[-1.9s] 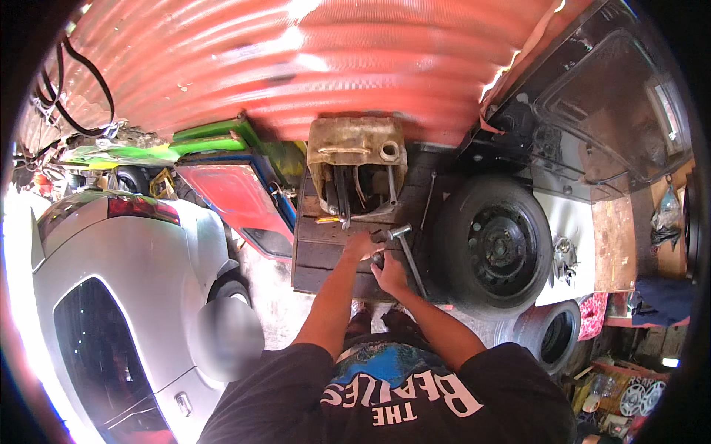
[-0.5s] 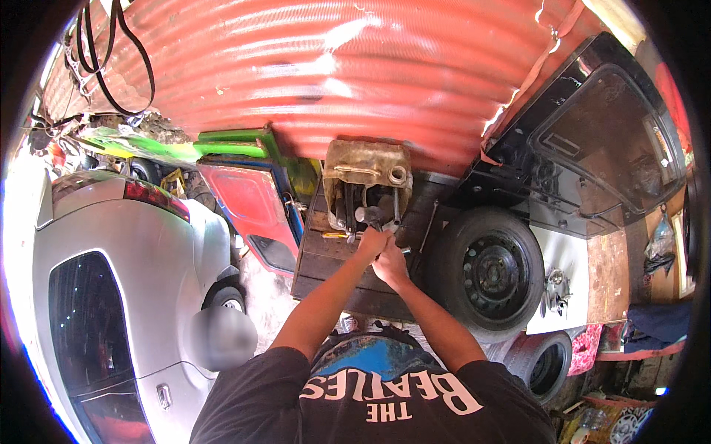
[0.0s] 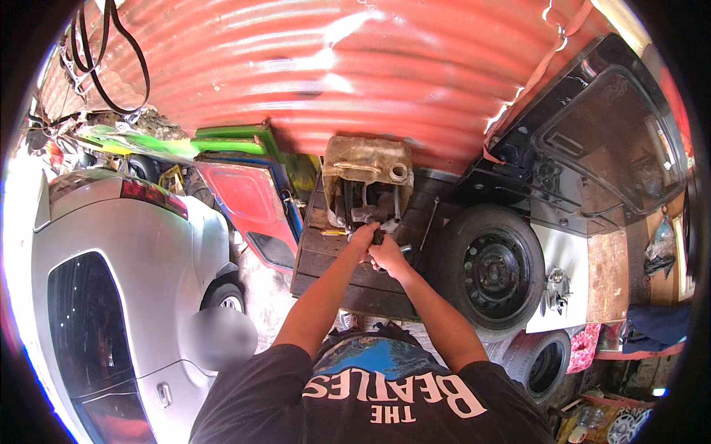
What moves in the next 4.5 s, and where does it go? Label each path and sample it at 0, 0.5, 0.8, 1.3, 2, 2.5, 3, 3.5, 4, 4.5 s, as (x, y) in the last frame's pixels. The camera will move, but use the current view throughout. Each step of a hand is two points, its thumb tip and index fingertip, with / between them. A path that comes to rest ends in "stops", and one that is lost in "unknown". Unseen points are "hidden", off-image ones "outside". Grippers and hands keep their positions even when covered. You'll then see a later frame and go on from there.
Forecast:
dark-headed hammer: (374, 228) (382, 221) (372, 211) (362, 208) (363, 208) (376, 201) (373, 206) stops
left hand: (378, 223)/(383, 234) (372, 230)/(372, 234) (373, 250)/(369, 227) (366, 247)/(363, 231) (368, 238)/(361, 228) (369, 238)/(364, 228) (367, 257)/(366, 238) (348, 307)/(347, 302) (350, 300)/(347, 294) (348, 308)/(346, 304)
right hand: (367, 244)/(370, 244) (377, 238)/(388, 239) (374, 217)/(383, 219) (364, 201)/(366, 213) (364, 208)/(383, 203) (368, 215)/(376, 205) (377, 266)/(378, 253) (386, 306)/(390, 306) (403, 267)/(406, 264) (415, 241)/(419, 237)

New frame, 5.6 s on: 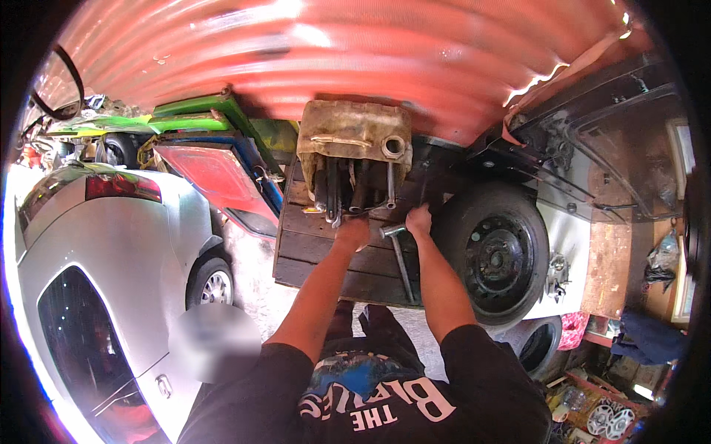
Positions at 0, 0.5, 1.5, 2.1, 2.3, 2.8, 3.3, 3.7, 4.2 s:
long ratchet wrench with black grip: (423, 198) (425, 220) (371, 211) (368, 214) (366, 204) (375, 186) hidden hidden hidden
left hand: (364, 231)/(362, 217) (415, 228)/(409, 222) (382, 204)/(380, 213) (356, 203)/(353, 191) (345, 209)/(345, 191) (346, 209)/(355, 192) stops
right hand: (415, 207)/(419, 208) (413, 248)/(411, 250) (369, 258)/(380, 242) (370, 250)/(379, 237) (368, 231)/(380, 220) (367, 197)/(387, 176) (381, 181)/(390, 175) (376, 180)/(384, 170) (381, 191)/(387, 176)

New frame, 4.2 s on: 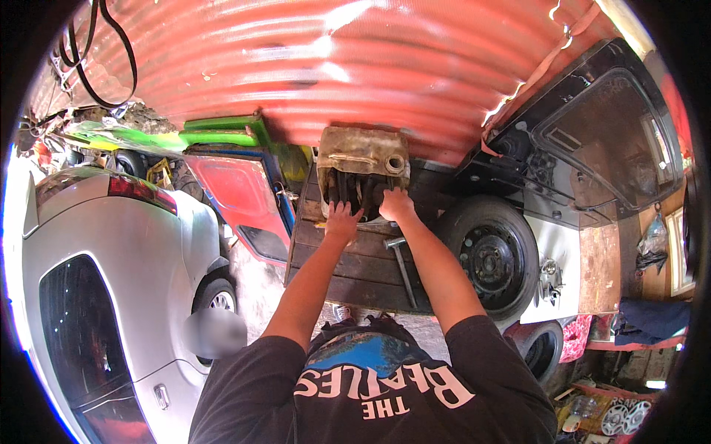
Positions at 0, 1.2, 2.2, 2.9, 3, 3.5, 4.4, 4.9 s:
long ratchet wrench with black grip: hidden hidden (354, 183) (336, 182) (337, 181) (342, 186) stops
left hand: (354, 224)/(362, 209) (351, 226)/(357, 212) (336, 212)/(323, 192) (327, 194)/(310, 181) (328, 194)/(313, 183) (336, 209)/(316, 193) (386, 267)/(391, 255) (393, 276)/(400, 263)
right hand: (385, 206)/(389, 194) (360, 199)/(370, 192) (342, 206)/(346, 183) (341, 219)/(344, 203) (342, 219)/(346, 203) (351, 225)/(354, 218) (398, 274)/(403, 263) (396, 276)/(402, 270)

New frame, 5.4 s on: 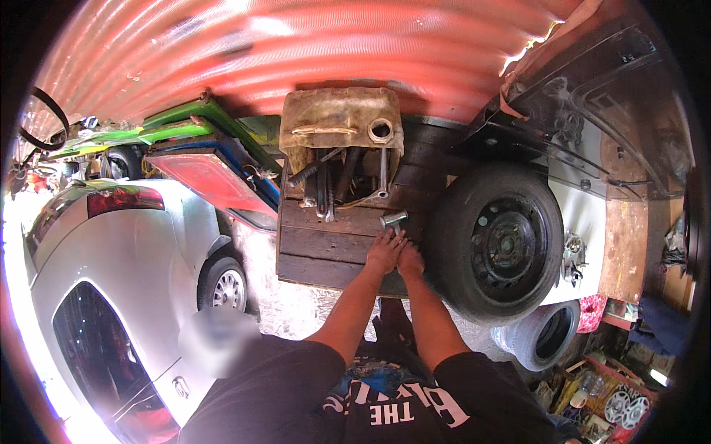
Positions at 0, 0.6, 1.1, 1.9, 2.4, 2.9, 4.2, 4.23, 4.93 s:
T-shaped socket wrench with pipe handle: (401, 250) (400, 246) (399, 246) (367, 242) (360, 250) (356, 253) (363, 204) (360, 203) (358, 178)
left hand: (392, 260)/(406, 238) (392, 256)/(404, 231) (383, 259)/(399, 233) (377, 221)/(374, 229) (366, 211)/(355, 226) (365, 212)/(352, 225) (367, 184)/(369, 195) (362, 181)/(366, 192) (340, 172)/(350, 179)
right hand: (400, 249)/(408, 247) (394, 248)/(407, 240) (392, 249)/(405, 244) (364, 254)/(376, 236) (359, 262)/(362, 244) (351, 259)/(355, 240) (352, 198)/(357, 207) (350, 196)/(355, 207) (352, 184)/(355, 182)

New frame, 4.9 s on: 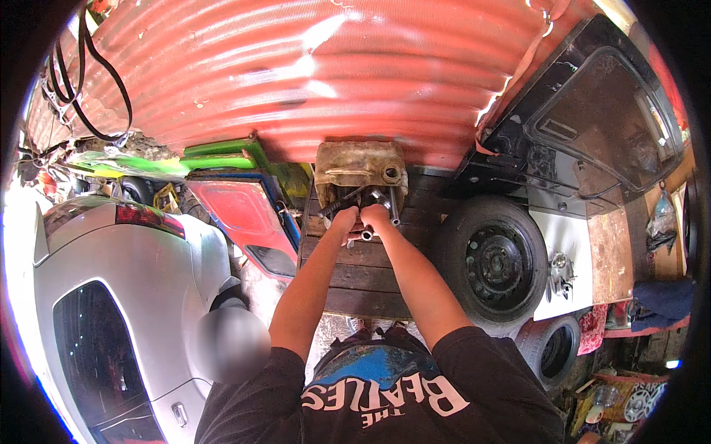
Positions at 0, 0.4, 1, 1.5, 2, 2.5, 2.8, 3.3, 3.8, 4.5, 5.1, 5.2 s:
yellow-handled screwdriver: (338, 240) (338, 240) (338, 240) (338, 240) (338, 240) (338, 240) (338, 240) (341, 236) (343, 249) (377, 263) (383, 219) (379, 214)
left hand: (357, 209)/(364, 216) (360, 209)/(364, 216) (365, 218)/(371, 224) (365, 220)/(363, 224) (358, 222)/(356, 223) (345, 308)/(340, 307) (345, 310)/(341, 306) (350, 256)/(348, 248) (359, 250)/(355, 243) (383, 278)/(379, 275) (380, 224)/(387, 239) (376, 220)/(385, 233)
right hand: (364, 223)/(366, 222) (374, 219)/(379, 217) (371, 219)/(378, 218) (363, 230)/(371, 219) (361, 242)/(362, 228) (390, 308)/(393, 305) (397, 306)/(400, 303) (375, 273)/(375, 267) (377, 268)/(379, 260) (393, 300)/(396, 300) (390, 186)/(377, 195) (382, 181)/(372, 189)

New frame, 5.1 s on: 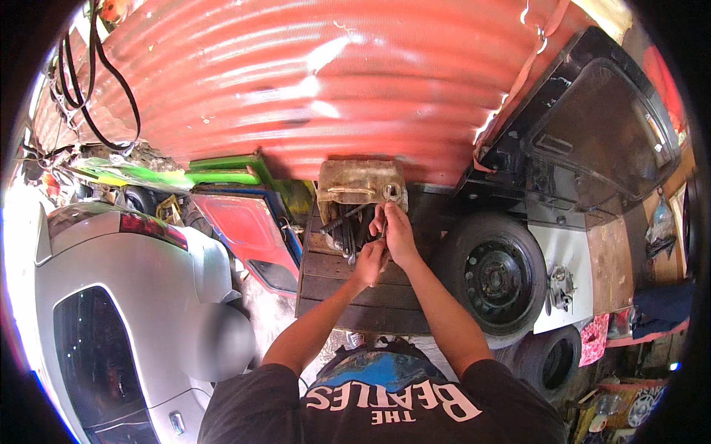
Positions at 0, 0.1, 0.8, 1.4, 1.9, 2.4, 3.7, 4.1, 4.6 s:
yellow-handled screwdriver: (382, 235) (378, 231) (371, 270) (394, 248) (388, 228) (386, 224) hidden hidden hidden
left hand: (380, 240)/(387, 255) (376, 237)/(385, 249) (377, 252)/(376, 250) (395, 245)/(385, 238) (397, 247)/(388, 235) (398, 249)/(393, 239) (395, 249)/(390, 252) (378, 250)/(368, 235) (365, 255)/(367, 237)
right hand: (390, 203)/(377, 212) (382, 198)/(372, 206) (396, 264)/(388, 271) (411, 268)/(408, 270) (392, 232)/(401, 229) (385, 219)/(389, 218) (379, 230)/(382, 229) (371, 230)/(376, 225) (378, 231)/(383, 224)

